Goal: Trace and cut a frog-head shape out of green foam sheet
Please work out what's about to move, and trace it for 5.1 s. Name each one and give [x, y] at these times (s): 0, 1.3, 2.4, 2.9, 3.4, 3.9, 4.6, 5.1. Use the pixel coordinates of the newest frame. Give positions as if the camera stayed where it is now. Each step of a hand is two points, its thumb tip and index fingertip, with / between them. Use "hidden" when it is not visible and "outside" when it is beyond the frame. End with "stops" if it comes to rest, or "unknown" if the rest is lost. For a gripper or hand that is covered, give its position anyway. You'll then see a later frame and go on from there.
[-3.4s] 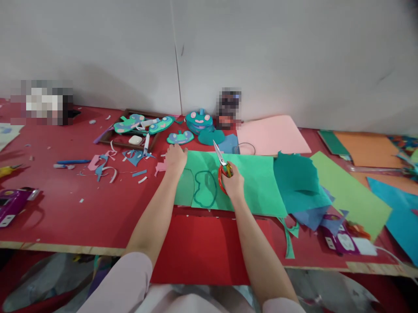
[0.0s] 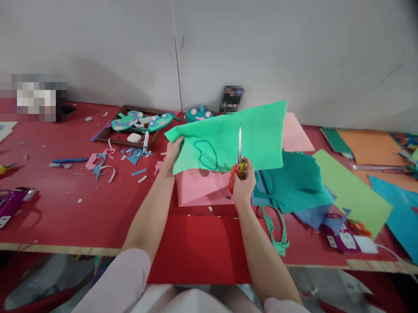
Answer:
light green foam sheet: hidden [228, 118] [221, 141] stops
scissors with red and yellow handles: [239, 161] [227, 164] [233, 165] [232, 164] [236, 164] stops
right hand: [233, 169]/[243, 157] [221, 174]/[226, 163] [226, 169]/[229, 162] [226, 168]/[230, 162] [231, 166]/[233, 162] [232, 166]/[234, 162] [232, 166]/[235, 162] [229, 167]/[237, 165]

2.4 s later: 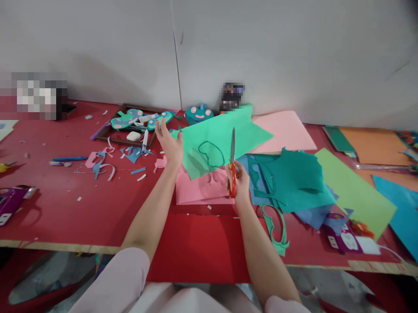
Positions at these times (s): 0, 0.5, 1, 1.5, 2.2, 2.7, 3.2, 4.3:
light green foam sheet: [221, 139] [223, 137] [223, 137] [222, 136] [222, 136] [222, 137] [224, 130] [225, 127]
scissors with red and yellow handles: [233, 163] [232, 163] [236, 162] [237, 162] [236, 162] [237, 160] [236, 161] [224, 165]
left hand: [182, 133]/[172, 120] [196, 132]/[201, 148] [194, 142]/[194, 150] [192, 141]/[192, 150] [204, 143]/[208, 147] [215, 151]/[214, 143] [216, 142]/[216, 134] [210, 134]/[210, 132]
right hand: [225, 168]/[229, 161] [225, 167]/[230, 161] [230, 165]/[233, 161] [231, 165]/[234, 161] [231, 165]/[234, 161] [229, 166]/[237, 164] [241, 164]/[227, 169] [218, 173]/[220, 174]

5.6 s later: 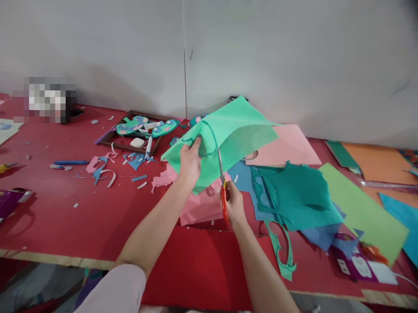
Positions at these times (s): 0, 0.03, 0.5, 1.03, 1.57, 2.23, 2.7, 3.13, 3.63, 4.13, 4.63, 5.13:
light green foam sheet: [221, 136] [220, 136] [219, 137] [216, 142] [217, 142] [216, 142] [216, 141] [215, 142] [215, 143] [215, 142] [218, 142] [220, 144]
scissors with red and yellow handles: [223, 181] [222, 181] [229, 180] [230, 179] [230, 178] [231, 179] [230, 178] [229, 179] [227, 179] [226, 179] [229, 179] [232, 178]
left hand: [203, 136]/[203, 135] [203, 136]/[203, 135] [215, 140]/[216, 138] [224, 148]/[218, 152] [227, 149]/[226, 152] [226, 148]/[213, 160] [223, 148]/[216, 155] [219, 148]/[211, 151] [213, 141]/[213, 142] [208, 141]/[210, 145] [215, 143]/[213, 151] [220, 147]/[215, 157]
right hand: [217, 191]/[223, 194] [217, 191]/[223, 194] [221, 185]/[227, 192] [223, 186]/[225, 192] [223, 187]/[225, 193] [223, 186]/[227, 194] [223, 185]/[224, 191] [222, 185]/[226, 192] [220, 186]/[226, 194] [221, 185]/[224, 194] [224, 183]/[223, 191] [228, 185]/[221, 186]

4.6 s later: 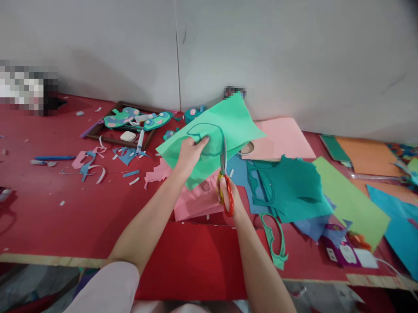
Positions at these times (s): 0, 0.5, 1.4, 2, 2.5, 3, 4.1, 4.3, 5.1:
left hand: [209, 136]/[207, 145] [214, 141]/[209, 151] [217, 143]/[209, 153] [215, 141]/[212, 149] [212, 141]/[209, 149] [211, 141]/[212, 142] [209, 140]/[209, 134] [210, 140]/[210, 134] [214, 148]/[215, 140]

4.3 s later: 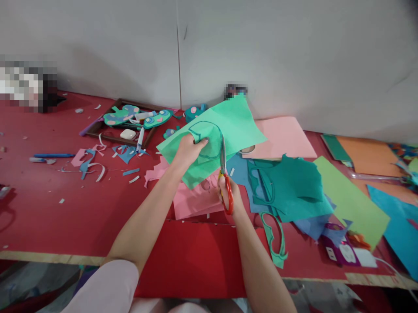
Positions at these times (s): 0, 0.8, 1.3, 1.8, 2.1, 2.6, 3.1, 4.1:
left hand: [211, 138]/[211, 132] [215, 146]/[216, 138] [215, 147]/[216, 140] [216, 149]/[216, 142] [215, 149]/[214, 143] [212, 136]/[211, 130] [210, 138]/[209, 132] [206, 137]/[205, 134]

